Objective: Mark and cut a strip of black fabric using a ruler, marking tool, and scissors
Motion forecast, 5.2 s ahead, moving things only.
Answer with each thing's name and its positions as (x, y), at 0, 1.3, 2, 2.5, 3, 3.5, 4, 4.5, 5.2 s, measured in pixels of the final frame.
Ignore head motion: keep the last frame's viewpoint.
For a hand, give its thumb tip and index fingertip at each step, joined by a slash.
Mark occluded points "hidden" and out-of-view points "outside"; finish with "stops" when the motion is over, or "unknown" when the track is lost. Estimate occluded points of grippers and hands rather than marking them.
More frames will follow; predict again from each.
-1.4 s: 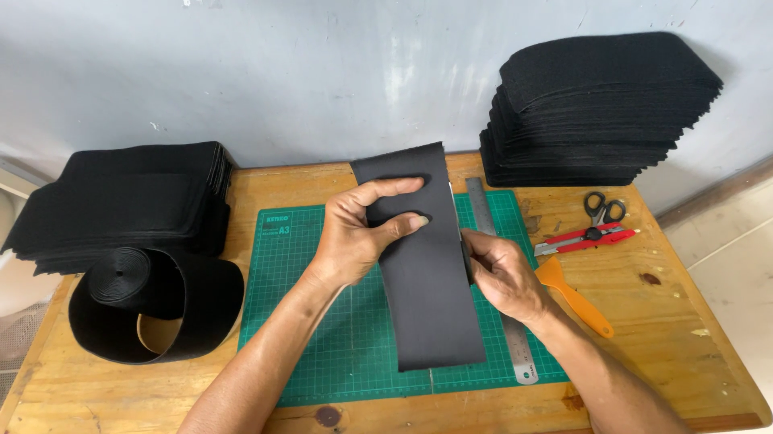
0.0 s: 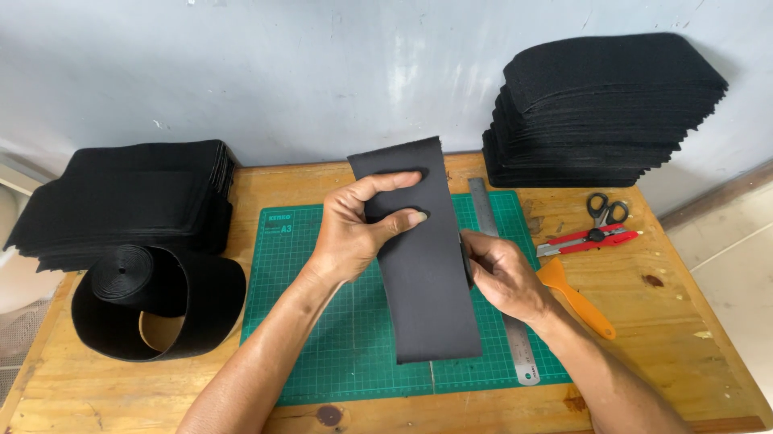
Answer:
black fabric strip: (420, 256) (417, 279) (422, 286) (423, 287) (425, 287) (427, 291) stops
left hand: (422, 215)/(415, 174) (414, 203)/(401, 174) (419, 205)/(404, 179) (422, 210)/(407, 181) (424, 210)/(409, 182) (428, 214)/(414, 184) (436, 221)/(423, 187) stops
right hand: (448, 259)/(458, 277) (459, 259)/(458, 266) (444, 259)/(435, 271) (447, 261)/(436, 271) (445, 256)/(439, 270) (444, 257)/(435, 269) (448, 260)/(431, 262) (446, 256)/(433, 265) (452, 257)/(448, 269)

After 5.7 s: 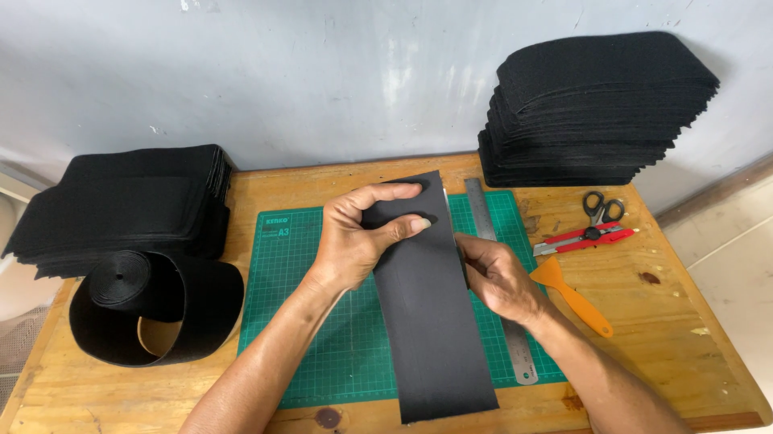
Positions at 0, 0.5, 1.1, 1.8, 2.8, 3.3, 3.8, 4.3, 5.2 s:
black fabric strip: (424, 295) (416, 284) (417, 284) (428, 296) (420, 272) (420, 275) (414, 292) stops
left hand: (425, 222)/(413, 186) (412, 210)/(396, 174) (415, 213)/(400, 176) (413, 209)/(403, 185) (419, 221)/(414, 196) (421, 220)/(415, 197) (414, 206)/(401, 192) (413, 206)/(405, 196) (417, 211)/(409, 203)
right hand: (441, 260)/(432, 269) (438, 268)/(441, 282) (440, 266)/(440, 280) (440, 258)/(431, 277) (441, 264)/(447, 279) (442, 262)/(452, 279) (434, 273)/(435, 284) (437, 271)/(444, 288) (437, 267)/(444, 284)

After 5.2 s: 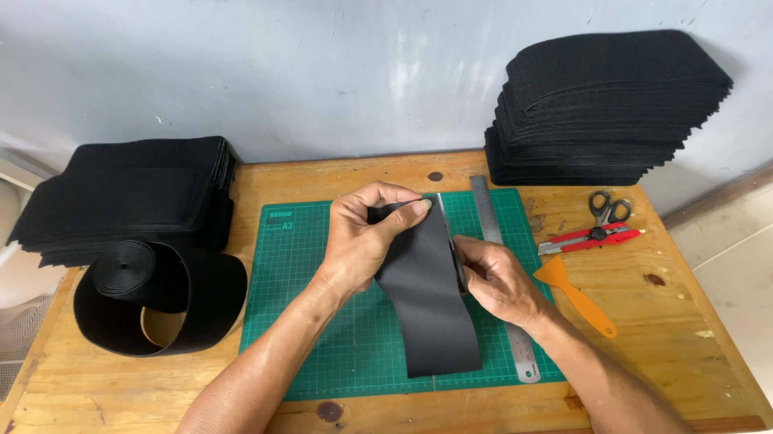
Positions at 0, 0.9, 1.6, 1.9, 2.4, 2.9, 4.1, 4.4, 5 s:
black fabric strip: (423, 286) (421, 286) (418, 296) (412, 301) (409, 299) (408, 302) (408, 298) (414, 299) (405, 301)
left hand: (425, 207)/(418, 199) (426, 208)/(419, 199) (423, 211)/(427, 205) (421, 214)/(424, 214) (418, 216)/(423, 216) (418, 215)/(423, 215) (412, 206)/(415, 207) stops

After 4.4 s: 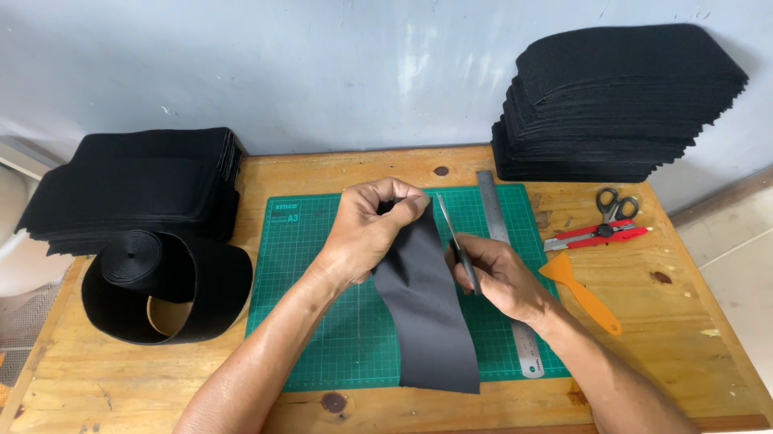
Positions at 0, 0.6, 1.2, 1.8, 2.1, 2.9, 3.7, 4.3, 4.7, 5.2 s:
black fabric strip: (420, 293) (411, 294) (409, 298) (408, 298) (406, 298) (403, 297) (422, 283) (423, 279) (421, 277) (419, 272)
left hand: (423, 202)/(426, 202) (419, 207)/(423, 206) (420, 209)/(424, 208) (418, 208)/(423, 207) (419, 209)/(423, 207) (417, 209)/(421, 209) (423, 190)/(420, 189) (426, 191)/(421, 189) (423, 190)/(418, 189) (418, 184)/(413, 182)

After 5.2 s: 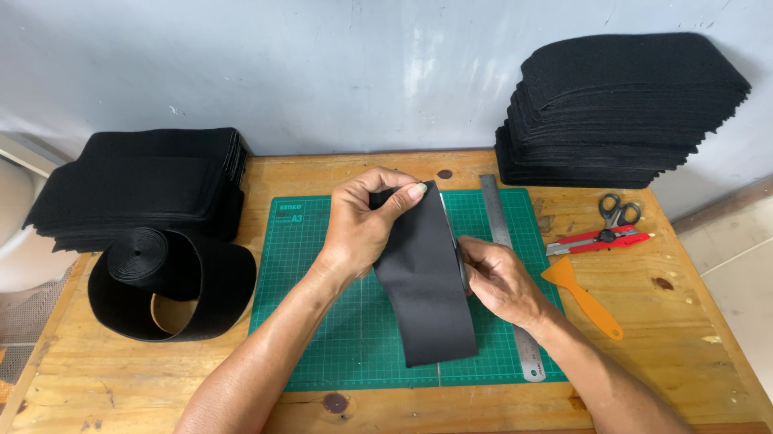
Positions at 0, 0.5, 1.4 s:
right hand: (449, 262)/(455, 280) (446, 262)/(455, 281) (448, 267)/(434, 268)

